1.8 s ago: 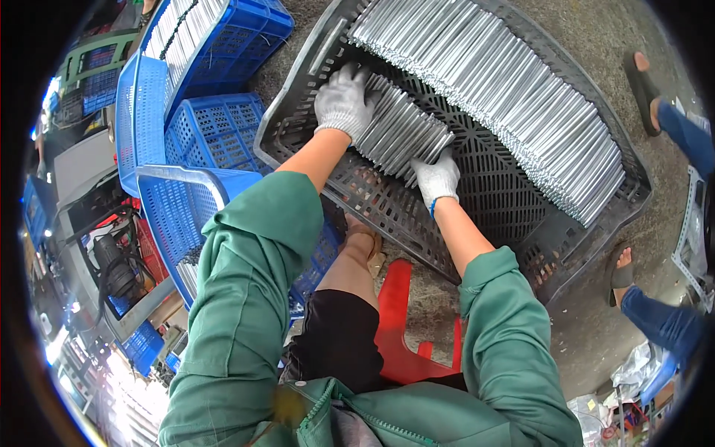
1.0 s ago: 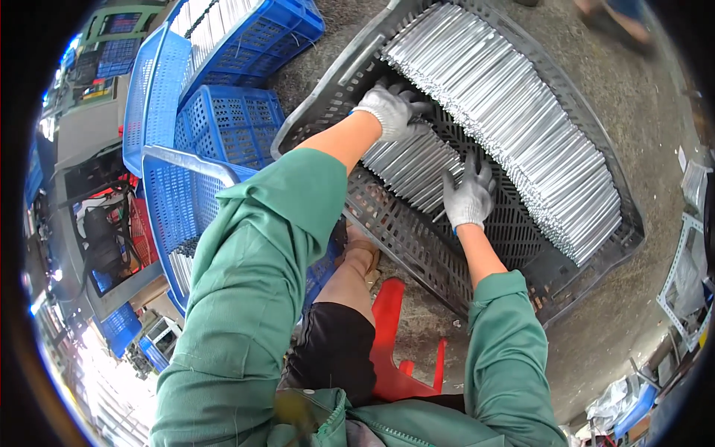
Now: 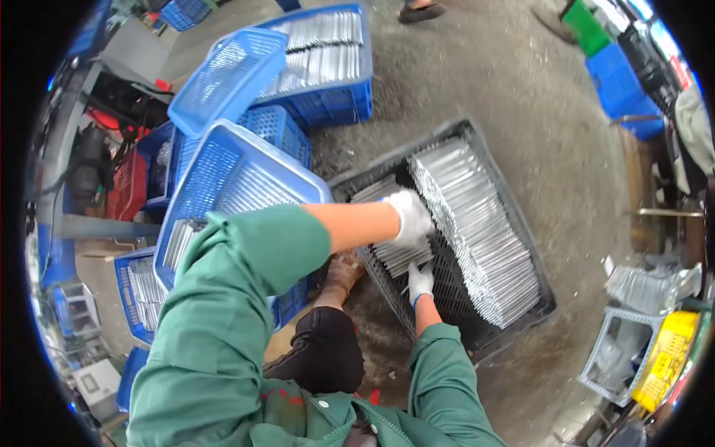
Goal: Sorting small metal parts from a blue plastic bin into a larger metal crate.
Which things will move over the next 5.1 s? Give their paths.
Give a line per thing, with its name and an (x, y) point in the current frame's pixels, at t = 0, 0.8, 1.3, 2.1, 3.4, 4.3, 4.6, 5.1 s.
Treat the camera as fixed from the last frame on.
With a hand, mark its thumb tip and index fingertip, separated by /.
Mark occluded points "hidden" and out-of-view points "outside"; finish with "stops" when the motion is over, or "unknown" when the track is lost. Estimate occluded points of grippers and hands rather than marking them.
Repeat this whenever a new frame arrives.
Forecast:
bundle of silver metal rods: (391, 237) (397, 223) stops
bundle of silver metal rods: hidden (218, 312) (240, 296) (246, 290) (260, 267) (428, 284) (418, 284) (418, 282)
left hand: (416, 239)/(412, 230) (211, 273)/(190, 242) (224, 259)/(201, 233) (238, 277)/(221, 254) (234, 227)/(259, 226) (423, 285)/(413, 269) (405, 283)/(396, 258) (405, 262)/(395, 241)
right hand: (413, 263)/(431, 257) (260, 310)/(251, 305) (241, 294)/(255, 283) (241, 287)/(264, 291) (277, 260)/(276, 254) (433, 296)/(428, 291) (424, 299)/(420, 296) (427, 321)/(427, 319)

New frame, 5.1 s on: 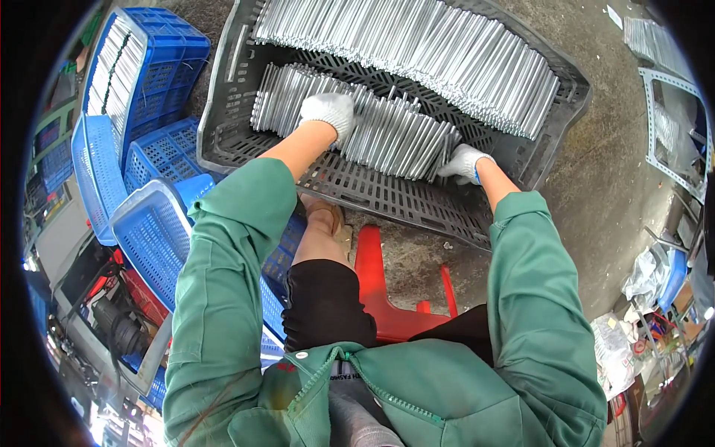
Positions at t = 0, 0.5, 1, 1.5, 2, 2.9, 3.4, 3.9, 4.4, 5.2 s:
bundle of silver metal rods: (397, 139) (393, 144) (405, 142) (407, 145) (417, 148) (398, 137) stops
bundle of silver metal rods: (202, 285) (202, 285) (202, 285) (202, 285) (202, 285) (202, 285) (202, 285) (202, 285) (202, 285) (234, 300)
left hand: (361, 131)/(335, 118) (403, 104)/(401, 80) (396, 114)/(391, 94) (383, 112)/(375, 90) (423, 146)/(413, 134) (417, 184)/(408, 175) (418, 181)/(405, 177) (417, 184)/(404, 178) (429, 169)/(419, 172) (222, 292)/(191, 283)
right hand: (441, 171)/(442, 167) (408, 99)/(406, 91) (434, 117)/(437, 104) (455, 125)/(456, 119) (475, 146)/(473, 137) (469, 155)/(476, 146) (460, 162)/(467, 169) (472, 148)/(486, 135) (467, 147)/(477, 131) (273, 196)/(281, 141)

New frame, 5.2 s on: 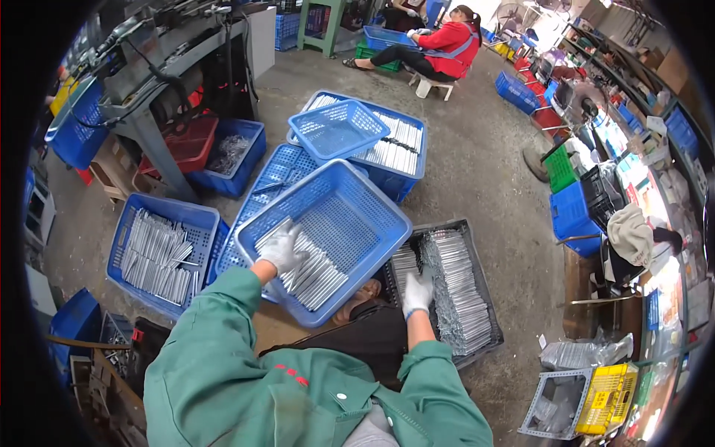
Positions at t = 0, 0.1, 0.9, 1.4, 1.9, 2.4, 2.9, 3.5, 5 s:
bundle of silver metal rods: (304, 266) (302, 266) (308, 270) (307, 273) (310, 277) (310, 279) (307, 282) (306, 282) (443, 319)
left hand: (303, 255)/(297, 225) (291, 253)/(279, 222) (305, 256)/(281, 232) (306, 258)/(280, 239) (317, 262)/(297, 258) (316, 263)/(301, 267) (310, 266)/(307, 272) (310, 262)/(312, 272) (460, 312)/(447, 313)
right hand: (410, 275)/(422, 268) (373, 264)/(384, 253) (330, 269)/(333, 276) (317, 268)/(331, 278) (313, 265)/(330, 278) (310, 269)/(342, 283) (319, 266)/(330, 277) (317, 263)/(327, 272) (459, 317)/(454, 314)

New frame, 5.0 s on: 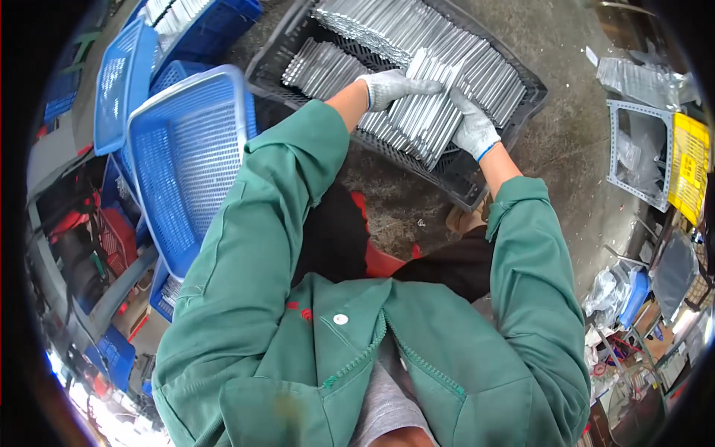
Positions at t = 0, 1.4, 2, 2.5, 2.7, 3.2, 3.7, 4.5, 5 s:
bundle of silver metal rods: (427, 110) (439, 149) (436, 147) (434, 151) (437, 152) (437, 148) (437, 146) hidden hidden
left hand: (441, 88)/(429, 90) (432, 151)/(417, 129) (407, 155)/(405, 137) (409, 168)/(401, 152) (409, 184)/(403, 161) (405, 191)/(404, 163) (406, 178)/(404, 164) (419, 146)/(413, 138) (255, 274)/(218, 270)
right hand: (450, 89)/(441, 84) (449, 148)/(463, 149) (447, 122)/(452, 125) (443, 118)/(452, 129) (443, 117)/(450, 127) (442, 103)/(446, 109) (445, 111)/(454, 118) (467, 132)/(464, 125) (551, 172)/(556, 157)

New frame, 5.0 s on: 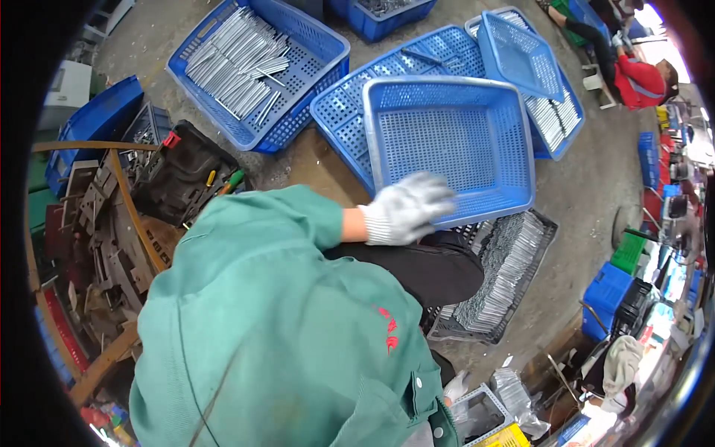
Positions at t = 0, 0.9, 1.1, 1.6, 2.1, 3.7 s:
large light blue perforated basket: (447, 149) (459, 136) (433, 112) (422, 109) stops
left hand: (428, 227)/(454, 205) (395, 168)/(395, 161) (351, 115)/(350, 101) (326, 111)/(324, 93) (341, 115)/(335, 105) (308, 73)/(297, 69)
right hand: (465, 369)/(468, 368) (476, 374)/(474, 377) (468, 377)/(467, 382) (484, 393)/(481, 403) (525, 389)/(504, 388) (486, 264)/(509, 264)

